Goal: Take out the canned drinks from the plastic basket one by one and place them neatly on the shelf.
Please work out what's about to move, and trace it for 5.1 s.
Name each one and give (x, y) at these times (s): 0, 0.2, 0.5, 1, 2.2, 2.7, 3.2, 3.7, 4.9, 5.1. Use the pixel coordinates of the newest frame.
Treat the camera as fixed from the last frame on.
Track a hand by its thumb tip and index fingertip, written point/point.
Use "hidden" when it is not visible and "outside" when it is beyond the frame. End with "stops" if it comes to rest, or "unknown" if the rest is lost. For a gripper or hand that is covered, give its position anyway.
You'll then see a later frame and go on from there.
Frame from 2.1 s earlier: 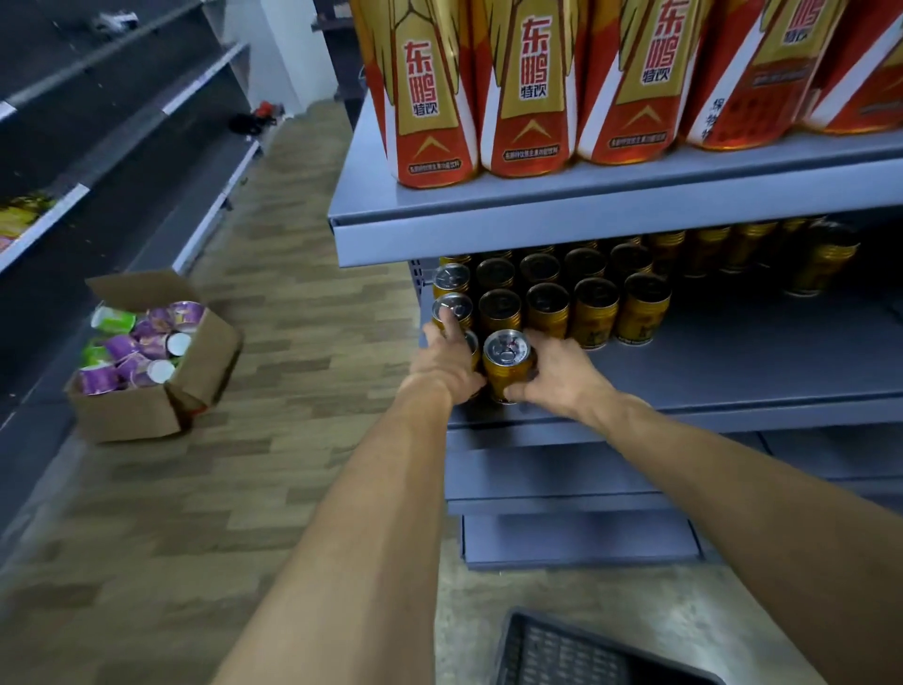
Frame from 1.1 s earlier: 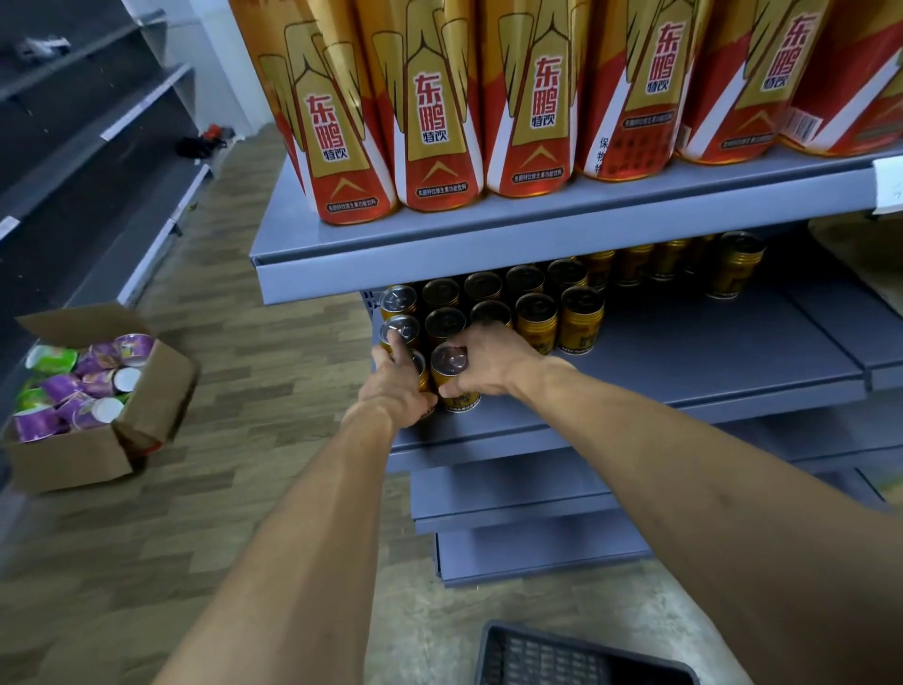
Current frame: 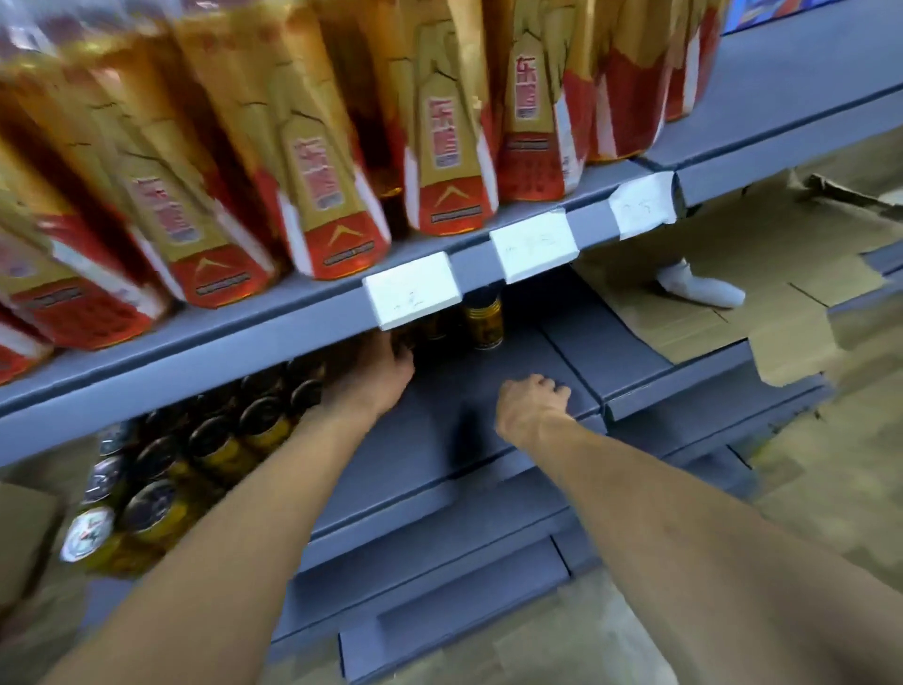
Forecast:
gold drink can: (484, 318) (489, 314) (491, 318) (482, 337) (240, 493) hidden hidden hidden (226, 496) (226, 496)
gold drink can: (372, 337) (372, 337) (372, 337) (372, 337) (372, 337) (372, 337) (373, 348) (376, 340) (298, 470) (299, 463)
left hand: (404, 345)/(386, 308) (483, 326)/(479, 298) (496, 331)/(479, 325) (488, 359)/(477, 351) (214, 497)/(214, 489) (293, 443)/(273, 388) (378, 332)/(365, 295) (386, 339)/(368, 309) (265, 482)/(260, 405) (253, 491)/(239, 417)
right hand: (508, 415)/(517, 389) (516, 348)/(519, 327) (516, 325)/(517, 305) (490, 355)/(494, 344) (272, 509)/(276, 496) (378, 425)/(376, 395) (465, 398)/(472, 361) (460, 398)/(469, 375) (299, 510)/(314, 477) (300, 503)/(314, 456)

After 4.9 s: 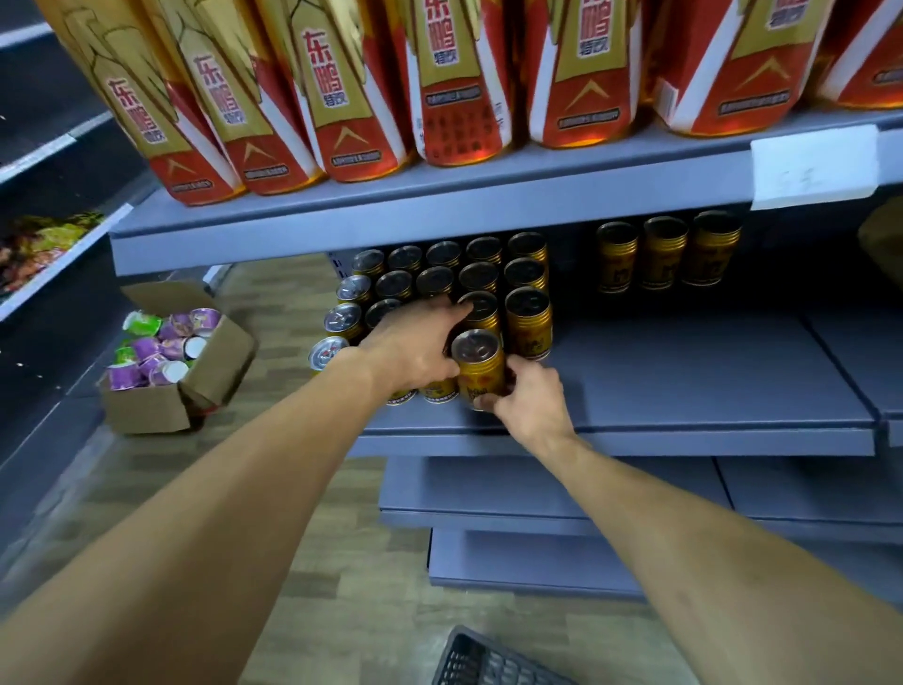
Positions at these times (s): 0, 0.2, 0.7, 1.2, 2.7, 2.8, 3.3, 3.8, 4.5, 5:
gold drink can: (615, 257) (615, 257) (615, 257) (615, 257) (585, 324) (575, 337) (530, 362) (540, 353) (491, 358) (491, 358)
left hand: (457, 364)/(469, 294) (442, 370)/(445, 301) (499, 334)/(487, 292) (580, 305)/(578, 264) (584, 328)/(584, 291) (573, 341)/(566, 321) (524, 371)/(520, 325) (558, 389)/(529, 294) (384, 325)/(365, 298) (384, 327)/(365, 299)
right hand: (473, 403)/(491, 380) (472, 399)/(492, 363) (515, 369)/(512, 348) (615, 336)/(619, 310) (592, 365)/(589, 349) (575, 375)/(574, 359) (528, 390)/(543, 374) (585, 392)/(572, 360) (428, 307)/(460, 267) (424, 323)/(455, 269)

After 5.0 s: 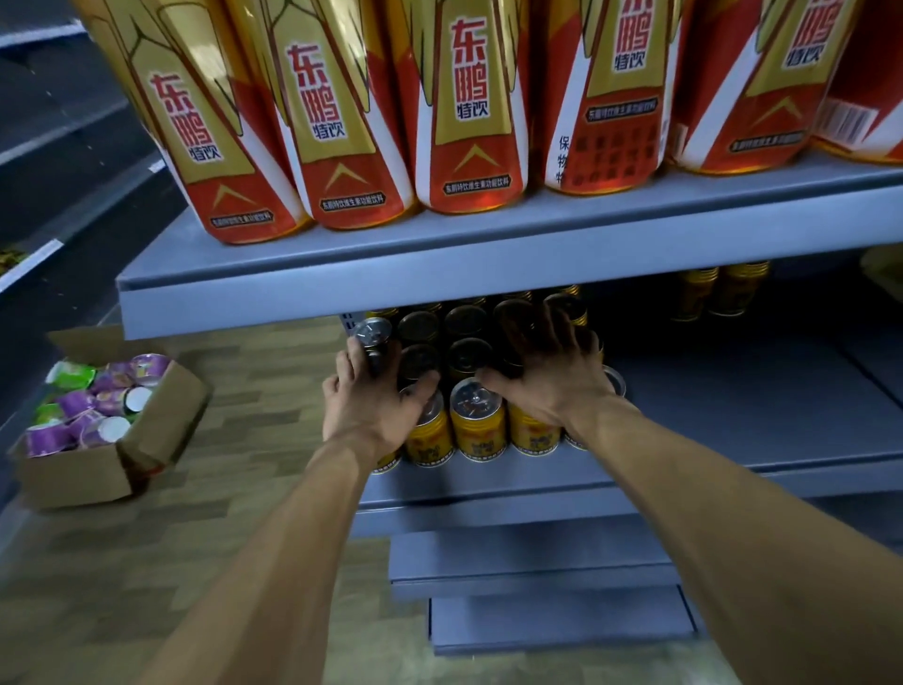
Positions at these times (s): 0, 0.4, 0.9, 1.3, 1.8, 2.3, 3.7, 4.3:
left hand: (430, 374)/(397, 342) (430, 374)/(400, 343) (430, 375)/(400, 344) (431, 375)/(402, 346) (433, 375)/(401, 348) (429, 373)/(396, 344) (510, 416)/(486, 373) (262, 361)/(286, 381)
right hand: (480, 369)/(504, 306) (480, 370)/(503, 309) (479, 371)/(502, 310) (481, 371)/(505, 312) (464, 439)/(450, 405) (466, 404)/(464, 372) (560, 366)/(576, 350) (639, 318)/(595, 346)

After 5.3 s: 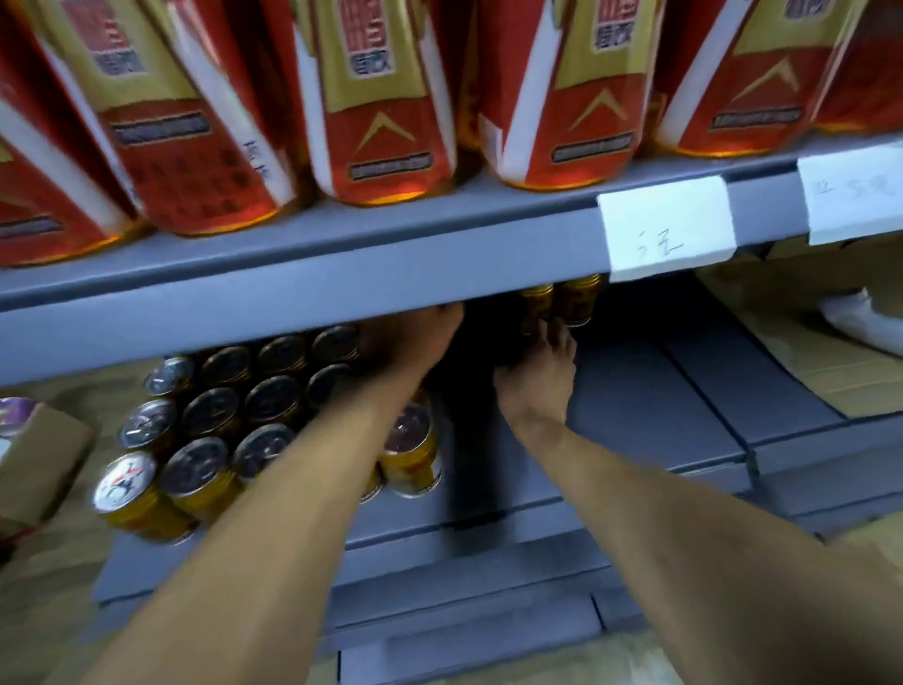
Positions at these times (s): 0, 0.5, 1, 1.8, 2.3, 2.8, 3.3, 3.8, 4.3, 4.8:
gold drink can: (535, 306) (533, 321) (531, 336) (463, 324) (457, 298) (450, 291) stops
gold drink can: (577, 299) (573, 310) (569, 321) (498, 316) (467, 343) (455, 345) (456, 343) (457, 339) (456, 327) (453, 332)

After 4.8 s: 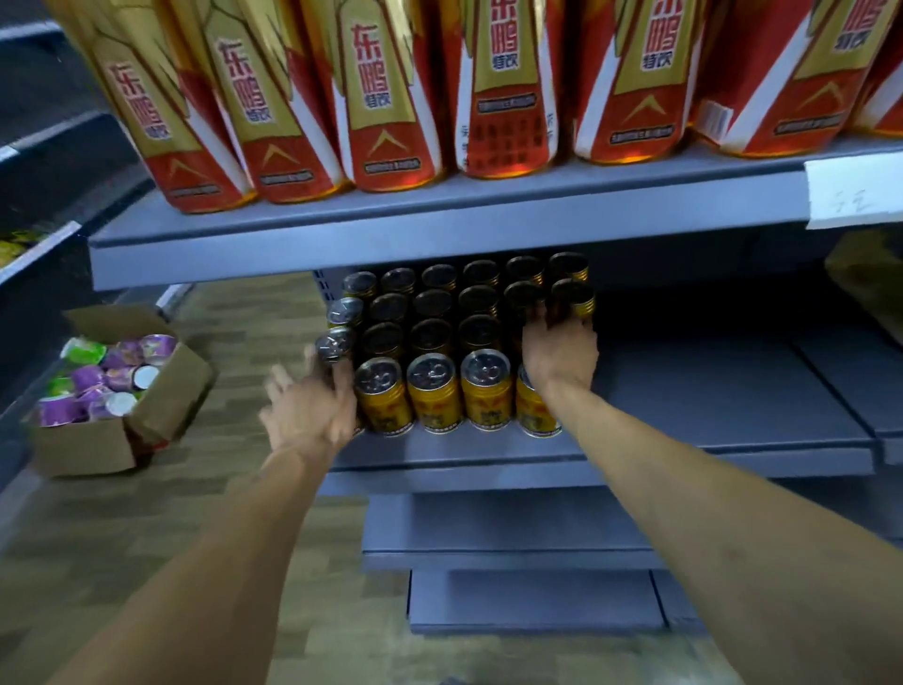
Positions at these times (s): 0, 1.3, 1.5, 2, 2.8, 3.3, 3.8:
left hand: (337, 360)/(313, 349) (295, 342)/(342, 346) (296, 345)/(343, 349) (423, 327)/(407, 299) (469, 350)/(450, 315) (468, 352)/(448, 316) (358, 380)/(356, 348)
right hand: (541, 295)/(550, 302) (552, 311)/(528, 325) (548, 310)/(524, 326) (472, 334)/(484, 311) (564, 304)/(584, 296) (579, 259)/(583, 264) (453, 362)/(454, 356)

